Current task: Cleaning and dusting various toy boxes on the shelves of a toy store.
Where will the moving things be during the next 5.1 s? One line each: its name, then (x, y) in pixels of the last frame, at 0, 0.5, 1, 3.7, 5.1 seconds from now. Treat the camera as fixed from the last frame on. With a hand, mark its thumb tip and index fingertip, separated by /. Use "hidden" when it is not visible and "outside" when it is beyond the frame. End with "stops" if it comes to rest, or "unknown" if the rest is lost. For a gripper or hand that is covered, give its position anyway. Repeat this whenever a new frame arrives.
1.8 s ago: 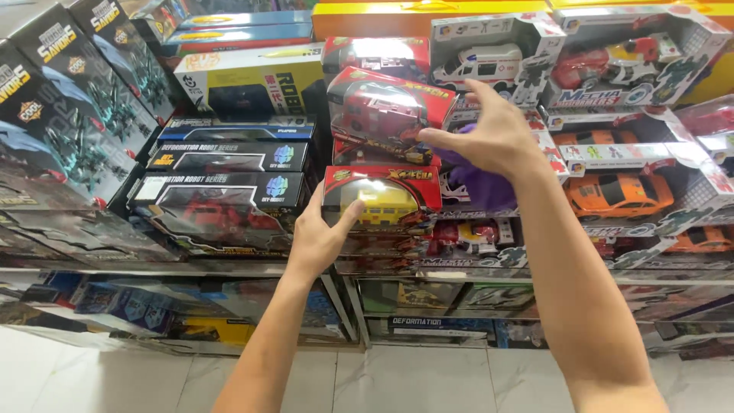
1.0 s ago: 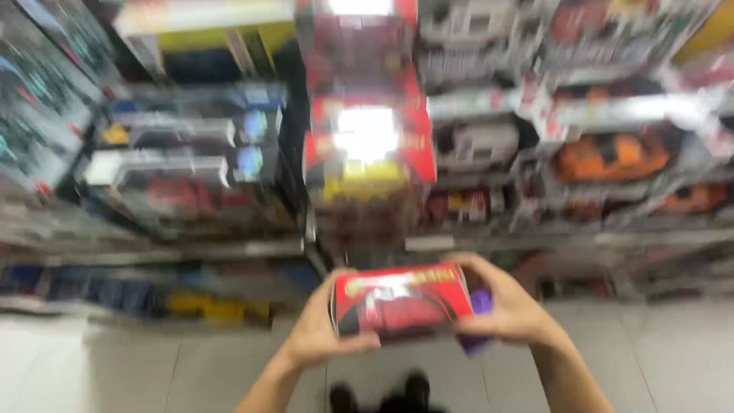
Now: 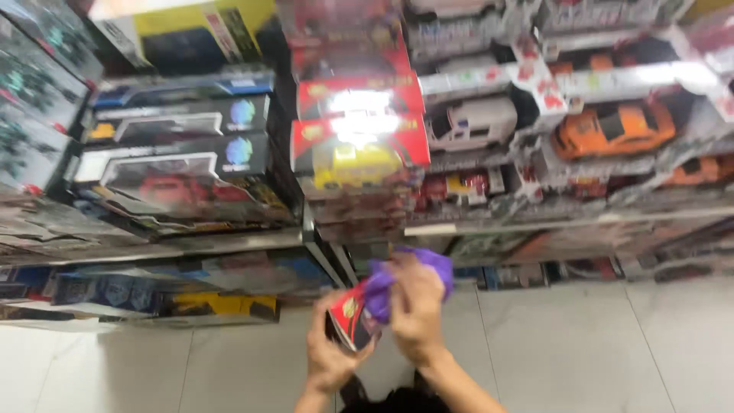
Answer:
purple cleaning cloth: (407, 281) (413, 284) (466, 277) (467, 303) (453, 238)
red box with red toy vehicle: (358, 315) (360, 315) (245, 134) (312, 8) (312, 8)
red box with red toy vehicle: (342, 21) (342, 21) (342, 21) outside (377, 270)
left hand: (374, 327)/(345, 292) (361, 335)/(343, 302) (224, 195)/(188, 116) outside (373, 315)/(346, 266)
right hand: (385, 292)/(380, 265) (398, 298)/(393, 276) (489, 261)/(495, 247) (497, 309)/(504, 301) (424, 261)/(431, 230)

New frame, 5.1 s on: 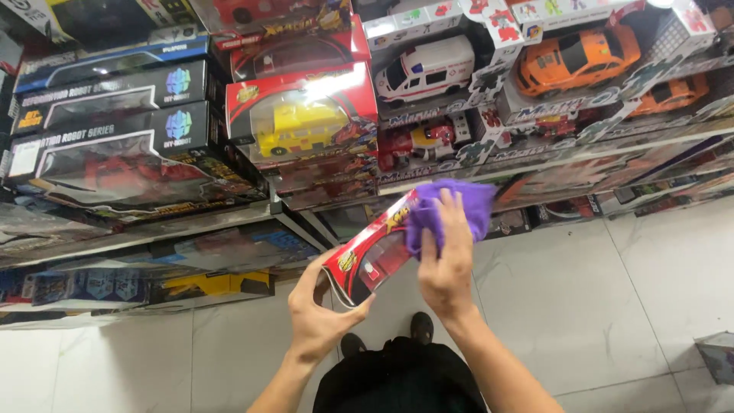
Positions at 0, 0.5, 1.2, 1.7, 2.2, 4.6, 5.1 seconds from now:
purple cleaning cloth: (450, 211) (403, 262) (486, 223) (484, 236) (482, 275) (575, 178) (572, 245)
red box with red toy vehicle: (373, 252) (395, 220) (404, 258) outside outside outside hidden
white box with toy ambulance: outside outside outside outside outside (466, 138) (445, 244)
left hand: (374, 297)/(342, 250) (356, 268)/(360, 248) (343, 309)/(342, 222) outside outside (457, 93)/(420, 80) (428, 248)/(403, 237)
right hand: (421, 237)/(426, 205) (398, 294)/(399, 264) (487, 223)/(467, 216) (513, 234)/(507, 227) (509, 274)/(496, 271) (550, 207)/(587, 178) (562, 263)/(560, 245)

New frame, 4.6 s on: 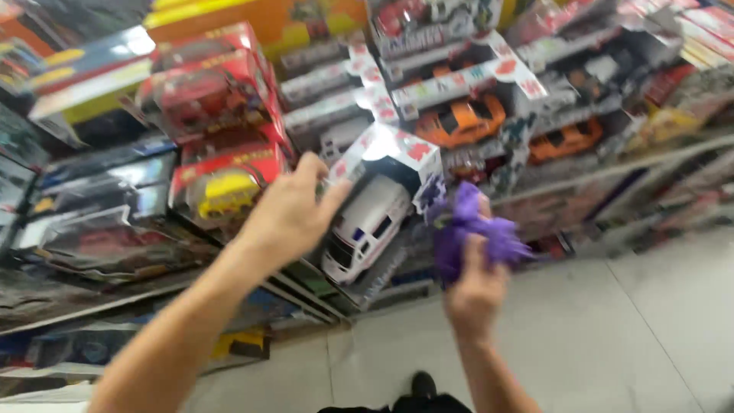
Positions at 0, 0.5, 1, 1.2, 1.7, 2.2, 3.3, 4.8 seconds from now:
purple cleaning cloth: (473, 235) (489, 295) (456, 280) (439, 276) (460, 279) (449, 253) (404, 313) (419, 266)
white box with toy ambulance: (376, 212) (382, 305) (420, 310) (437, 330) (427, 315) (424, 310) (390, 291) (395, 327)
left hand: (345, 182)/(323, 175) (357, 310)/(337, 302) (413, 331)/(399, 319) (434, 338)/(419, 319) (423, 314)/(406, 301) (419, 313)/(392, 274) (376, 337)/(371, 323) (392, 365)/(383, 327)
right hand: (458, 262)/(482, 234) (483, 313)/(480, 296) (453, 286)/(451, 258) (436, 284)/(435, 265) (452, 293)/(454, 259) (455, 269)/(441, 237) (403, 347)/(384, 317) (411, 309)/(401, 300)

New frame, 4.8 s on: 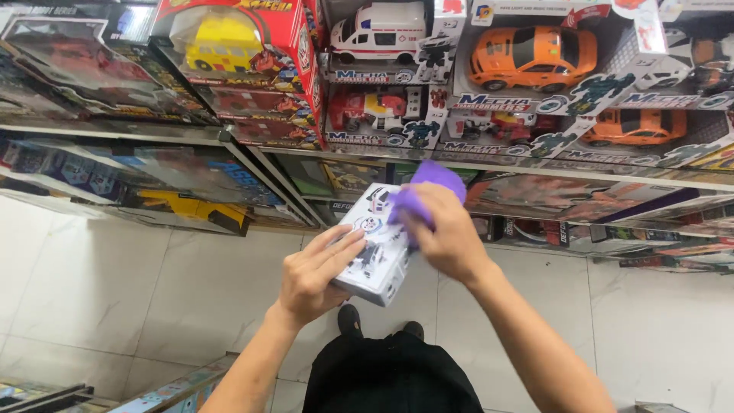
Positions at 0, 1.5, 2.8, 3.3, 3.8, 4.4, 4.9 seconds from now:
purple cleaning cloth: (428, 193) outside (541, 237) (572, 225) (623, 206) (644, 196) (531, 238)
white box with toy ambulance: (376, 243) outside outside stops
white box with red toy race car: hidden outside outside outside outside (492, 193) (476, 195)
left hand: (358, 278)/(362, 241) outside outside outside outside (432, 213)/(427, 179) (428, 222)/(419, 217)
right hand: (399, 234)/(392, 221) outside (580, 254)/(579, 249) unknown

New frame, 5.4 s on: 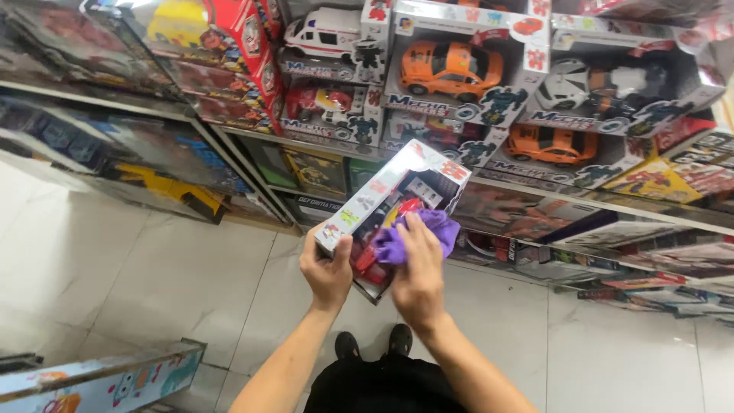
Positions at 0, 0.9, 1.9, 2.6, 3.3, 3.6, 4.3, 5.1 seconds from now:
purple cleaning cloth: (417, 235) (445, 173) (405, 209) (546, 201) outside outside (343, 178) outside
white box with red toy race car: (392, 218) (389, 240) (413, 255) (409, 180) outside outside hidden hidden
left hand: (346, 234)/(334, 225) (387, 281)/(363, 247) (407, 309)/(411, 284) (344, 163)/(330, 141) outside outside (277, 230)/(275, 222) outside
right hand: (403, 250)/(411, 221) (435, 178)/(436, 168) (391, 223)/(375, 212) (564, 201)/(535, 176) outside outside (364, 164)/(353, 150) outside

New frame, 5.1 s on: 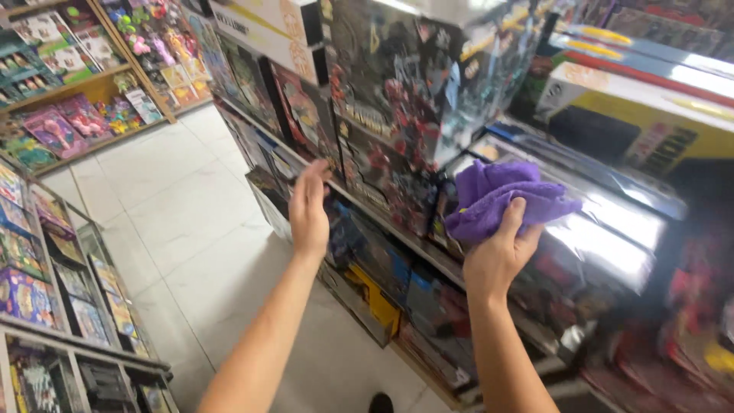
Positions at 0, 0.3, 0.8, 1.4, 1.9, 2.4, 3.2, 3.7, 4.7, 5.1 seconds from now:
purple cleaning cloth: (505, 201) (491, 108) (452, 147) (413, 353) (294, 210) (300, 213) (324, 237) (303, 216) (329, 263) (355, 276)
black Robo Saviors box: (413, 75) (413, 75) (397, 71) (362, 254) (334, 265) (319, 241) (292, 223) (271, 217) (309, 212) (317, 208)
left hand: (316, 177)/(325, 165) (305, 69)/(303, 56) (290, 60)/(305, 51) (284, 212)/(325, 195) (281, 251)/(306, 217) (277, 234)/(299, 201) (245, 246)/(274, 208) (248, 232)/(269, 189) (261, 194)/(283, 189) (259, 187)/(285, 181)
right hand: (517, 201)/(516, 191) (482, 121)/(495, 111) (435, 136)/(451, 139) (396, 347)/(416, 342) (261, 216)/(286, 193) (283, 213)/(308, 195) (310, 222)/(317, 224) (277, 217)/(298, 199) (307, 257)/(326, 245) (339, 284)/(354, 284)

